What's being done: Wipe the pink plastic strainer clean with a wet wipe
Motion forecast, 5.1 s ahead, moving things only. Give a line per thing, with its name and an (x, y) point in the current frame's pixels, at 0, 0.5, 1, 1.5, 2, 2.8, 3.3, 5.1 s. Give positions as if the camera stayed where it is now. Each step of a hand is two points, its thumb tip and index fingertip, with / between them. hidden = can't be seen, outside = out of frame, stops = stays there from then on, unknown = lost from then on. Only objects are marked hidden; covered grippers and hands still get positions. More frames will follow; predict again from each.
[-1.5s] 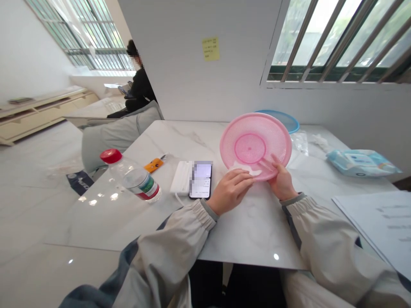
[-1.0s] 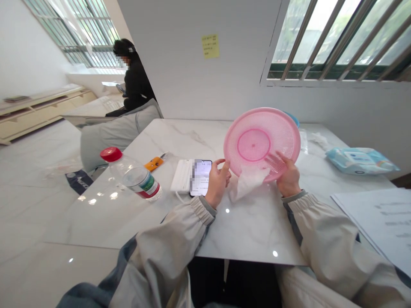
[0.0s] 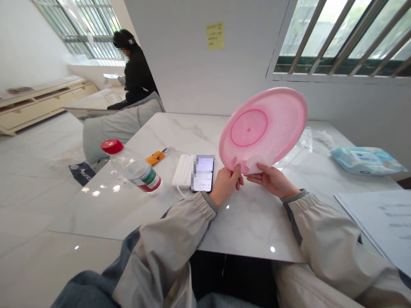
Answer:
pink plastic strainer: (263, 131) (271, 133) (276, 134) (272, 136) (280, 135) (284, 146) (275, 140) (291, 153)
white wet wipe: (256, 163) (259, 166) (261, 166) (271, 161) (271, 160) (266, 161) (262, 162) hidden
left hand: (240, 163)/(242, 185) (241, 165)/(242, 186) (242, 165)/(243, 187) (237, 163)/(238, 184) (251, 173)/(246, 183) (243, 176)/(242, 186) (252, 175)/(247, 187) (240, 180)/(244, 187)
right hand: (254, 163)/(250, 164) (255, 166)/(250, 162) (255, 169)/(254, 168) (264, 159)/(268, 159) (265, 159)/(267, 157) (268, 159)/(274, 160) (259, 164)/(258, 163) (265, 159)/(267, 159)

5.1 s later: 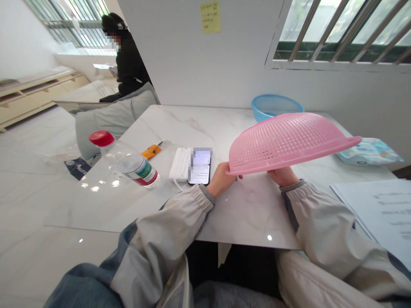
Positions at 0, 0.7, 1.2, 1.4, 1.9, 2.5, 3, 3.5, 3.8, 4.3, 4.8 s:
pink plastic strainer: (289, 144) (294, 150) (277, 136) (271, 133) (275, 134) (271, 131) (273, 132) (273, 134) (277, 128) (274, 124) (274, 126)
white wet wipe: hidden hidden (270, 150) (273, 147) (274, 147) (279, 144) (278, 151) (284, 149) (284, 149) (277, 151) (278, 152)
left hand: (237, 172)/(241, 179) (250, 170)/(247, 181) (243, 157)/(242, 175) (239, 154)/(238, 175) (236, 155)/(233, 172) (235, 161)/(235, 181) (242, 166)/(240, 185) (237, 164)/(237, 183) (242, 160)/(239, 175) (255, 176)/(251, 179) (246, 163)/(244, 171)

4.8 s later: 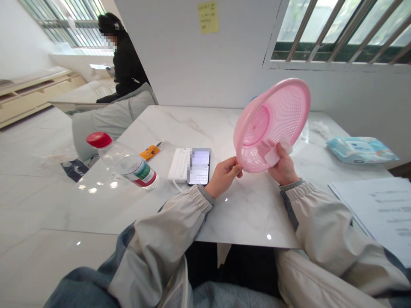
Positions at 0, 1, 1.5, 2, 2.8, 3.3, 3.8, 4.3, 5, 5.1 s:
pink plastic strainer: (272, 126) (268, 120) (280, 121) (263, 127) (262, 131) (255, 128) (242, 127) (270, 125) (290, 134) (289, 132)
white wet wipe: (277, 151) (269, 152) (272, 153) (276, 152) (278, 153) (272, 152) (264, 155) (270, 153) (279, 162) (280, 161)
left hand: (245, 163)/(242, 171) (256, 180)/(252, 182) (252, 173)/(250, 176) (245, 164)/(239, 175) (253, 175)/(248, 181) (252, 175)/(245, 182) (252, 174)/(247, 178) (248, 168)/(244, 178) stops
right hand: (277, 140)/(270, 139) (265, 145)/(257, 139) (265, 146)/(258, 144) (270, 144)/(269, 141) (270, 148)/(271, 141) (261, 151)/(260, 143) (253, 157)/(247, 153) (257, 154)/(249, 146) (252, 162)/(243, 168) (252, 161)/(243, 167)

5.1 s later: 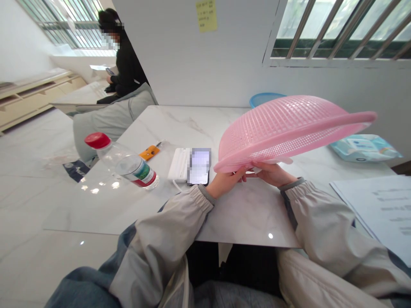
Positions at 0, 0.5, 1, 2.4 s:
pink plastic strainer: (289, 131) (282, 129) (249, 135) (247, 143)
white wet wipe: (280, 160) (282, 151) (285, 148) (260, 155)
left hand: (249, 165)/(246, 178) (241, 162)/(239, 178) (245, 162)/(241, 184) (244, 158)/(248, 176)
right hand: (252, 161)/(243, 167) (275, 141)/(276, 144) (288, 140)/(283, 138) (266, 149)/(262, 144)

